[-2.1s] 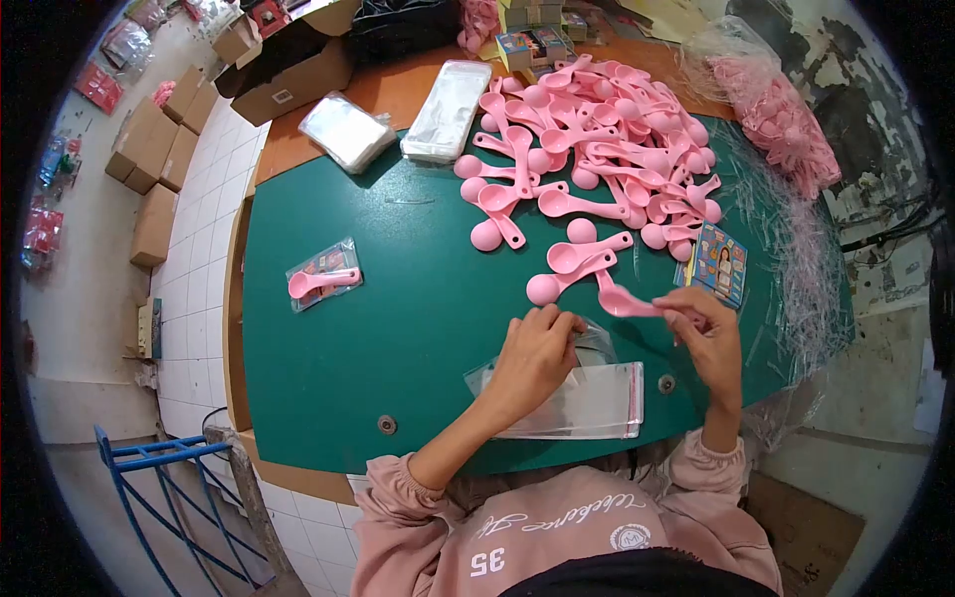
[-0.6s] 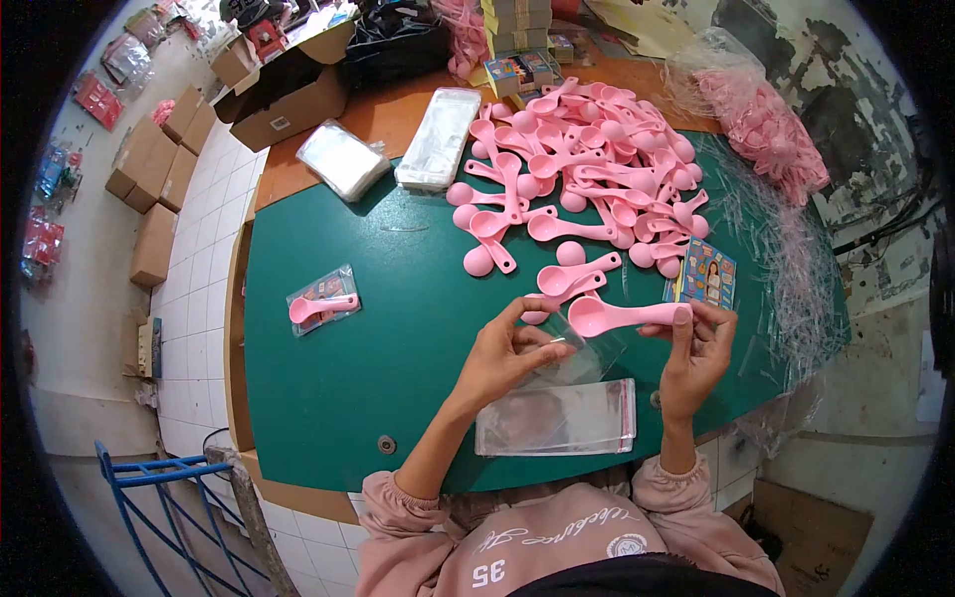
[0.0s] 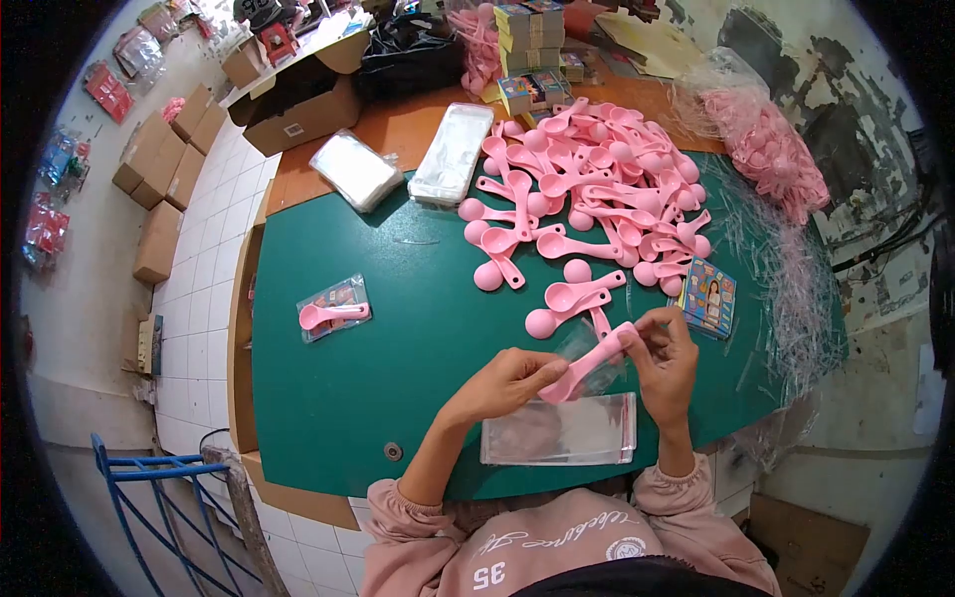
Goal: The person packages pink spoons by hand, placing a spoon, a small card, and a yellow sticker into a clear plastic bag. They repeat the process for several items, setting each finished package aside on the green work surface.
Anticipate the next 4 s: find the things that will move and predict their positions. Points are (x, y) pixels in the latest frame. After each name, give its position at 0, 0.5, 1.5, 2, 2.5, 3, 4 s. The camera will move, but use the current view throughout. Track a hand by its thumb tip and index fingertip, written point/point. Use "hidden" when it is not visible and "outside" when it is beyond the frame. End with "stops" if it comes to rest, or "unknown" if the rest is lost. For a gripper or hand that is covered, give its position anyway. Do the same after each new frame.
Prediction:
pink plastic spoon: (586, 366) (531, 392) (536, 398) (536, 400) (573, 404) (593, 356) (524, 372)
clear plastic bag: (579, 366) (565, 371) (566, 380) (560, 385) (581, 395) (603, 359) (508, 355)
picture card with yellow back: (710, 297) (706, 286) (653, 304) (605, 358) (581, 389) (588, 340) (501, 334)
left hand: (564, 369)/(568, 379) (555, 349)/(572, 362) (561, 353)/(576, 362) (559, 356)/(572, 369) (560, 407)/(564, 332) (528, 389)/(515, 350) (494, 415)/(470, 371)
right hand: (621, 337)/(631, 327) (690, 306)/(688, 293) (705, 309)/(704, 306) (650, 355)/(654, 342) (608, 382)/(602, 367) (617, 361)/(621, 345) (518, 432)/(523, 418)

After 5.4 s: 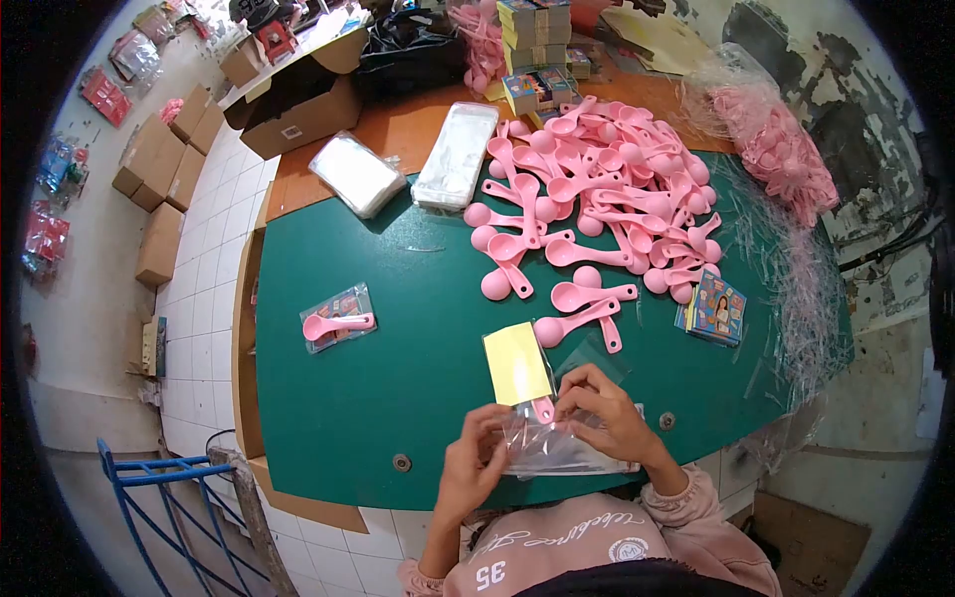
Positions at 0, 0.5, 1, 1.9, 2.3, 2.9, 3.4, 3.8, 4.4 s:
pink plastic spoon: (542, 406) (543, 411) (540, 400) (352, 314) stops
clear plastic bag: (522, 382) (520, 377) (515, 368) (330, 312) stops
picture card with yellow back: (516, 363) (518, 366) (510, 357) (319, 305) stops
pink plastic spoon: (576, 319) (576, 319) (576, 319) (589, 296) (652, 347) (628, 371) (580, 381) (520, 406) (528, 410)
clear plastic bag: (591, 363) (591, 363) (591, 363) (586, 381) (598, 385) (583, 385) (575, 374) (563, 369) (573, 379)
left hand: (508, 440)/(504, 416) (519, 438)/(514, 430) (510, 417)/(497, 411) (575, 378)/(568, 344) (577, 391)/(581, 357) (579, 401)/(575, 367) (562, 372)/(582, 382) (543, 353)/(564, 364) (554, 362)/(572, 369)
right hand: (563, 429)/(562, 412) (560, 421)/(560, 403) (557, 397)/(560, 390) (623, 315)/(624, 299) (696, 337)/(700, 320) (673, 354)/(682, 334) (619, 354)/(625, 340) (738, 290)/(754, 285) (758, 292)/(757, 286)

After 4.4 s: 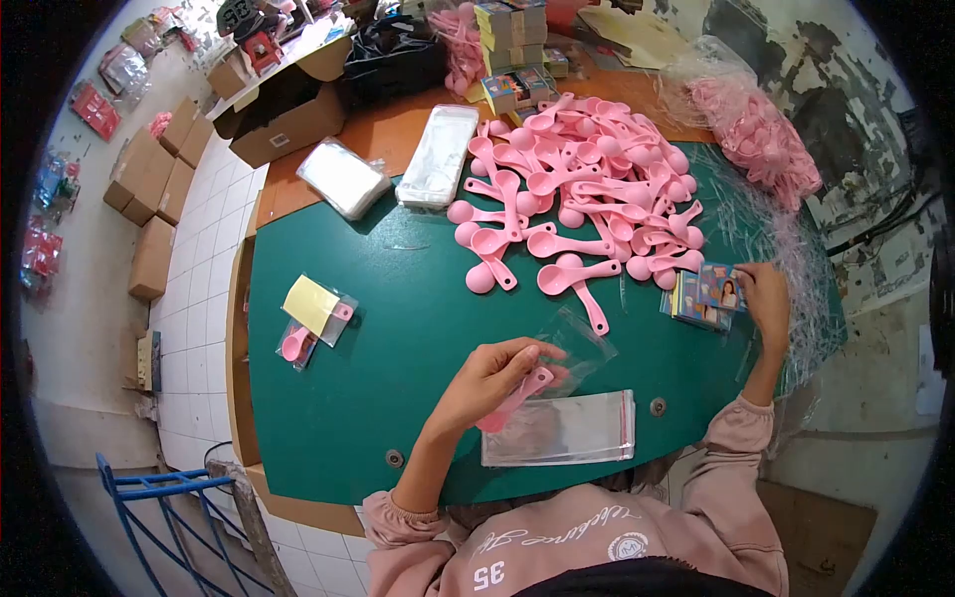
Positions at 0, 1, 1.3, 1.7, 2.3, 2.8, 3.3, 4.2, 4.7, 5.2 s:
pink plastic spoon: (516, 398) (514, 410) (515, 409) (514, 407) (487, 398) (521, 363) (526, 351) (534, 329) stops
clear plastic bag: (558, 363) (544, 382) (543, 381) (540, 382) (506, 388) (527, 352) (544, 280) (518, 307) stops
picture card with yellow back: (722, 287) (602, 366) (596, 364) (587, 371) (527, 371) (515, 345) (539, 259) (515, 288) stops
left hand: (539, 348)/(558, 356) (538, 360)/(555, 368) (537, 360)/(551, 369) (540, 357)/(550, 369) (515, 352)/(514, 295) (500, 368)/(510, 321) (492, 325)/(522, 333) (486, 330)/(530, 354) (502, 347)/(523, 359) (504, 343)/(530, 347)
right hand: (742, 274)/(742, 269) (623, 337)/(624, 326) (619, 337)/(619, 325) (610, 349)/(611, 336) (544, 360)/(537, 348) (554, 347)/(554, 340) (558, 314)/(569, 289) (524, 371)/(525, 354) (517, 371)/(517, 365) (690, 238)/(695, 217)

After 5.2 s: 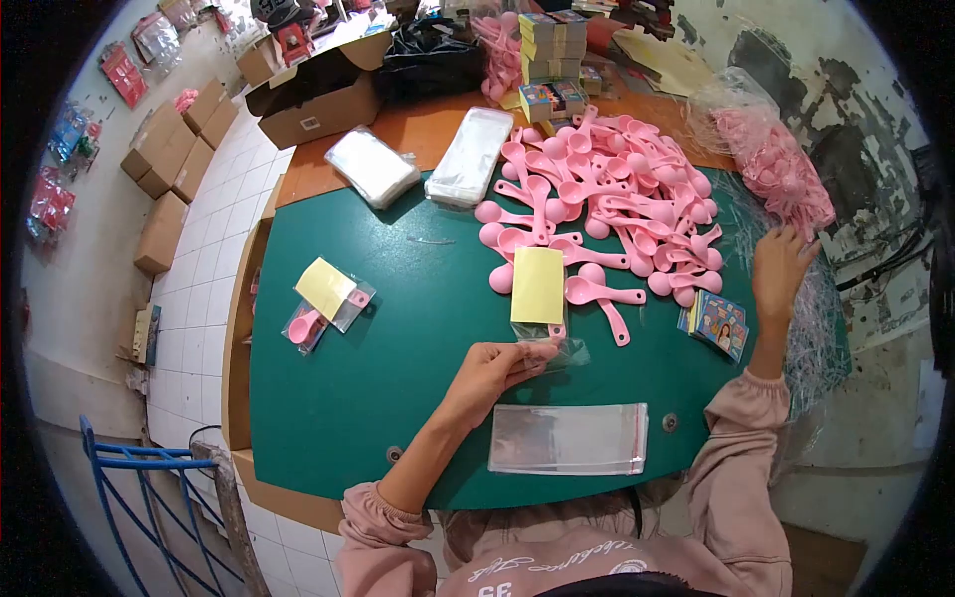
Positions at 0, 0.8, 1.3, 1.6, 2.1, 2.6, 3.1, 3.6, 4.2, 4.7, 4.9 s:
pink plastic spoon: (555, 333) (568, 335) (567, 335) (427, 296) (363, 228) stops
clear plastic bag: (539, 303) (546, 302) (545, 303) (397, 271) (337, 242) stops
picture card with yellow back: (537, 285) (544, 293) (543, 292) (393, 261) (331, 244) stops
pink plastic spoon: (604, 293) (604, 293) (604, 293) (613, 291) (619, 283) (637, 290) (610, 311) (575, 355) (518, 376) (527, 378) (526, 380)
clear plastic bag: hidden (570, 438) (570, 438) (570, 438) (586, 440) (576, 368) (536, 359) (560, 351) (540, 342) (538, 355) (539, 356)
picture card with yellow back: (721, 324) (721, 324) (721, 324) (721, 324) (721, 324) (721, 324) (721, 324) (721, 324) (725, 316) (608, 310) (601, 330)
left hand: (525, 345)/(549, 351) (534, 347)/(526, 341) (529, 337)/(525, 320) (406, 314)/(395, 284) (597, 425)/(603, 408) (567, 361)/(564, 356) (547, 323)/(538, 301) (556, 346)/(562, 360) (534, 306)/(554, 316) (557, 307)/(563, 322) (559, 316)/(561, 334)
right hand: (712, 256)/(718, 235) (572, 331)/(579, 330) (570, 332)/(572, 311) (631, 306)/(630, 282) (633, 293)/(630, 279) (668, 276)/(671, 261) (641, 292)/(641, 276) (610, 309)/(604, 295) (747, 321)/(758, 301) (623, 300)/(617, 290) (614, 313)/(606, 299)

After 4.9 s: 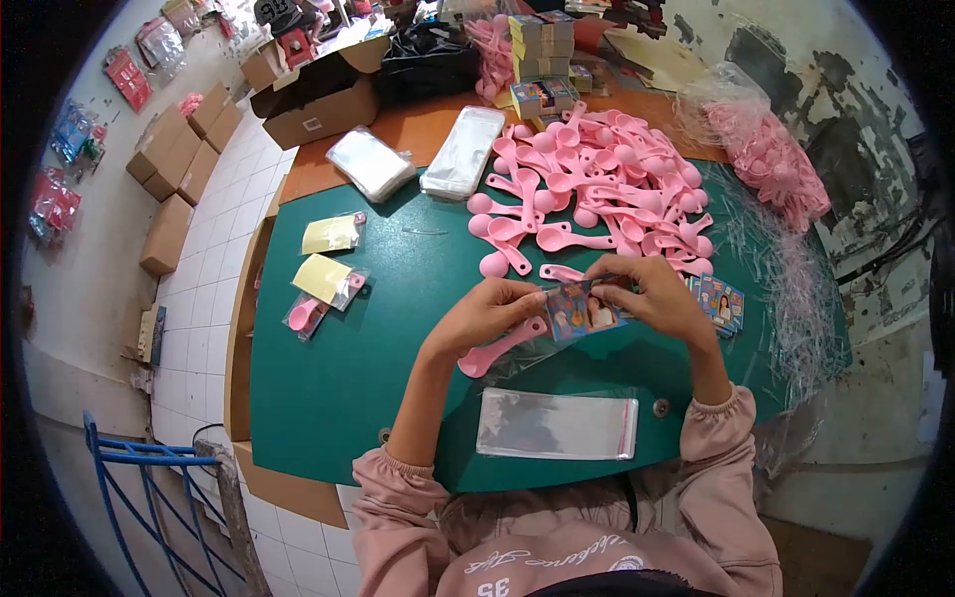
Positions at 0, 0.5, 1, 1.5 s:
pink plastic spoon: (501, 346) (524, 357) (550, 336) (591, 276)
clear plastic bag: (525, 337) (547, 350) (564, 326) (582, 274)
picture card with yellow back: (583, 309) (562, 336) (544, 319) (567, 241)
left hand: (543, 297)/(548, 316) (544, 327)/(538, 282) (515, 337)/(524, 299) (518, 298)/(522, 280)
right hand: (597, 293)/(589, 280) (560, 332)/(567, 319) (585, 319)/(585, 313) (590, 294)/(590, 260)

